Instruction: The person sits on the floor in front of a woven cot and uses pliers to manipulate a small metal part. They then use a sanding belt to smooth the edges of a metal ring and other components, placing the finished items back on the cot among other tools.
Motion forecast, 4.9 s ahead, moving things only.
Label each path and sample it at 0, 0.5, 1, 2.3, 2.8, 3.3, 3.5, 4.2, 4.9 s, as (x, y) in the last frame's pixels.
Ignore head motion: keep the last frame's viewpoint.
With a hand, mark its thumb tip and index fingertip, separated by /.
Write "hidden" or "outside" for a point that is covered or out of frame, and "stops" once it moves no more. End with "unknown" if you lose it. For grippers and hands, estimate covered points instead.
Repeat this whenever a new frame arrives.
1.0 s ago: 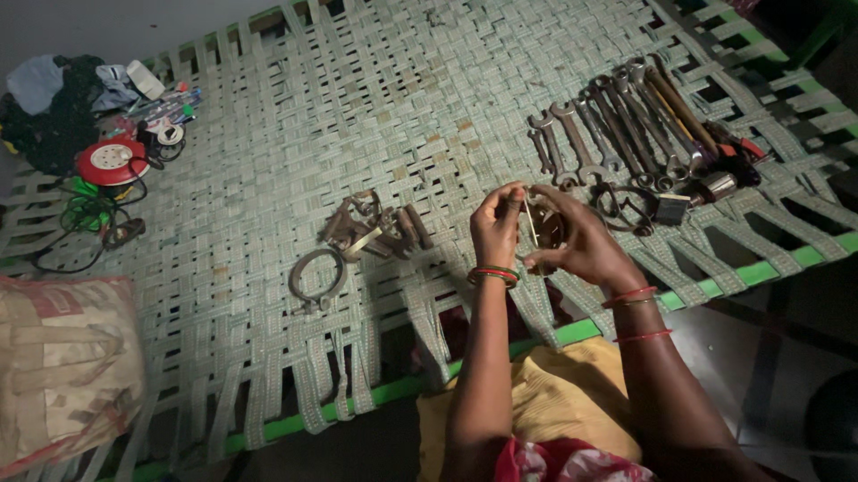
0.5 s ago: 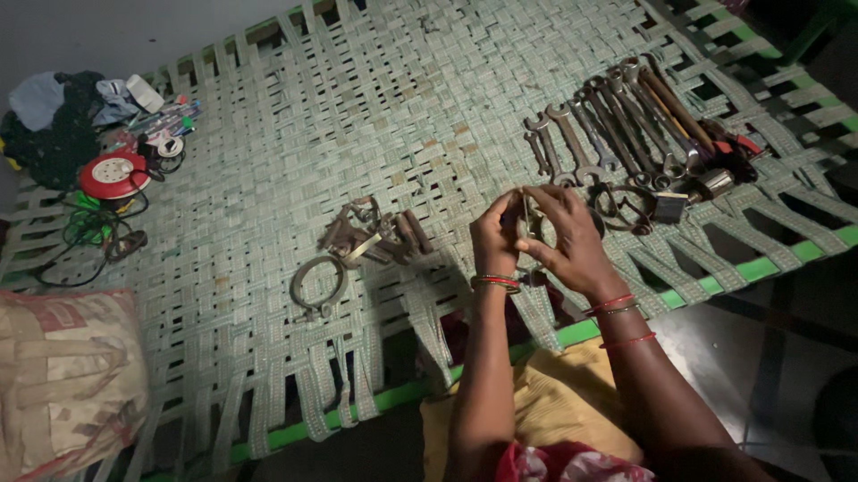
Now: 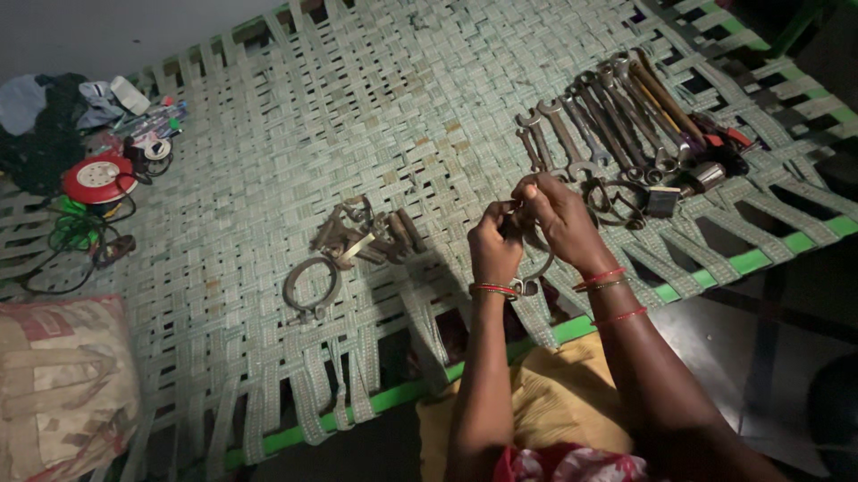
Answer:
metal ring clamp with bolt: (530, 246) (521, 243) (522, 237) (518, 214) (538, 212) (535, 221) (521, 220) (541, 221) (558, 236)
left hand: (516, 214)/(515, 207) (497, 217)/(492, 205) (497, 203)/(497, 200) (488, 199)/(496, 195) (526, 202)/(513, 191) (522, 203)/(522, 196) (497, 202)/(499, 195) (527, 202)/(528, 202) (546, 206)/(544, 189)
right hand: (528, 189)/(519, 197) (509, 253)/(496, 224) (517, 238)/(509, 213) (529, 222)/(542, 187) (533, 213)/(559, 181) (534, 218)/(533, 203) (531, 226)/(526, 209) (541, 209)/(542, 199) (567, 194)/(552, 203)

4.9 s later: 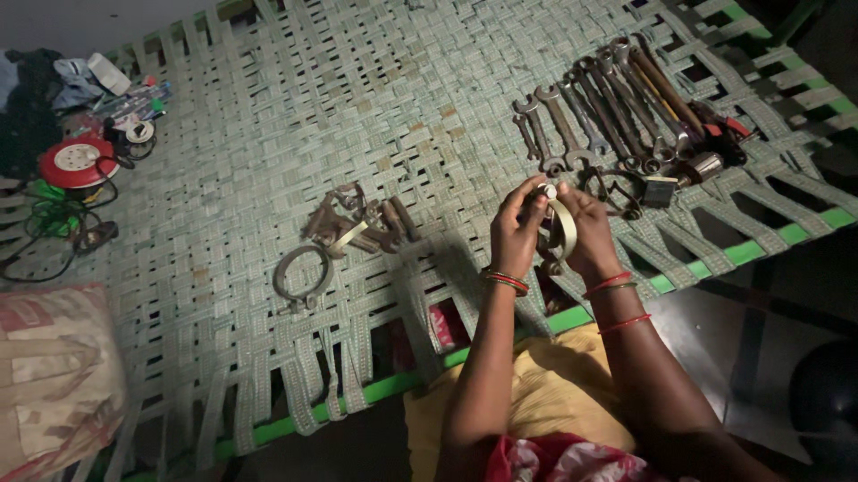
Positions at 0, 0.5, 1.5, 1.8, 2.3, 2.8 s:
metal ring clamp with bolt: (555, 228) (544, 219) (538, 235) (524, 225) (534, 228) (509, 219)
left hand: (544, 197)/(542, 180) (520, 193)/(512, 186) (536, 197)/(531, 183) (511, 193)/(504, 183) (534, 198)/(523, 189) (500, 194)/(488, 190)
right hand: (565, 185)/(550, 194) (559, 195)/(535, 196) (543, 213)/(543, 204) (530, 223)/(531, 224) (541, 211)/(542, 204) (519, 237)/(517, 240)

